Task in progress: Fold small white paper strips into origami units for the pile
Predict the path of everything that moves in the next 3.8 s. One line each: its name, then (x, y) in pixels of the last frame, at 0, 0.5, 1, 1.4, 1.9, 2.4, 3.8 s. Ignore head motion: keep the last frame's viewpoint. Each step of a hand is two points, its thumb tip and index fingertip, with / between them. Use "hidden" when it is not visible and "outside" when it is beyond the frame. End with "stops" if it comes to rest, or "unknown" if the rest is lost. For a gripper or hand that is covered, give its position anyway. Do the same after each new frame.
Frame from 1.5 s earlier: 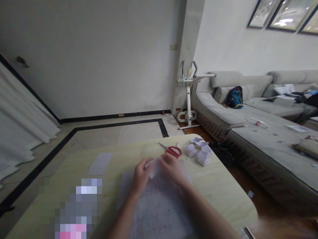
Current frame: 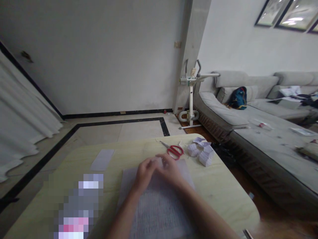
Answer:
small white folded paper strip: (158, 163) (150, 159) (154, 160) (157, 162) (158, 163) (159, 163) (154, 162)
left hand: (157, 161)/(159, 160) (153, 159)/(152, 157) (155, 160)/(158, 160) (156, 162)/(158, 159) (155, 164)/(158, 165) (153, 163)/(155, 167) (150, 160)/(152, 162)
right hand: (156, 165)/(155, 157) (162, 159)/(161, 160) (159, 163)/(158, 160) (161, 160)/(159, 161) (162, 160)/(159, 158) (161, 162)/(158, 159) (159, 168)/(153, 163)

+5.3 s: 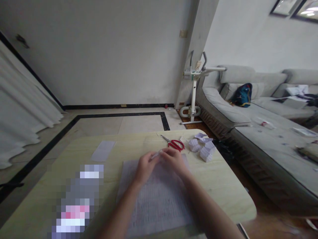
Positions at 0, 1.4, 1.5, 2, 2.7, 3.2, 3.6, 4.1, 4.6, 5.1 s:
left hand: (160, 155)/(161, 155) (159, 155)/(161, 161) (160, 156)/(161, 162) (159, 156)/(160, 160) (157, 154)/(159, 156) (157, 155)/(158, 159) (158, 154)/(158, 157) (154, 152)/(155, 156) (157, 154)/(158, 152) (154, 152)/(157, 152)
right hand: (161, 153)/(159, 154) (162, 153)/(164, 156) (163, 153)/(165, 157) (161, 153)/(162, 158) (162, 152)/(162, 157) (161, 154)/(161, 159) (160, 155)/(163, 160) (159, 155)/(162, 161) (159, 156)/(163, 162) (157, 160)/(159, 163)

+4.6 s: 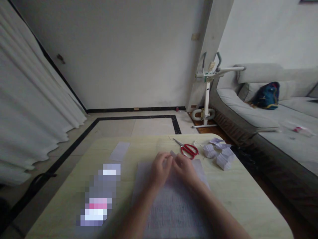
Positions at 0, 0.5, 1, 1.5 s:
small white folded paper strip: (173, 155) (169, 157) (166, 157) hidden
right hand: (173, 160)/(177, 166) (171, 164)/(173, 167) (174, 160)/(175, 160) (113, 180)/(109, 175)

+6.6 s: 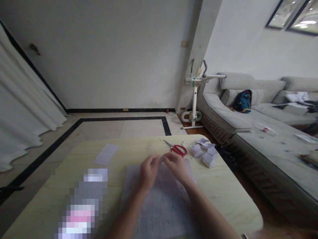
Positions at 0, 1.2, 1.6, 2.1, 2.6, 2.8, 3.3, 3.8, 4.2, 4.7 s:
left hand: (159, 158)/(160, 157) (164, 159)/(166, 157) stops

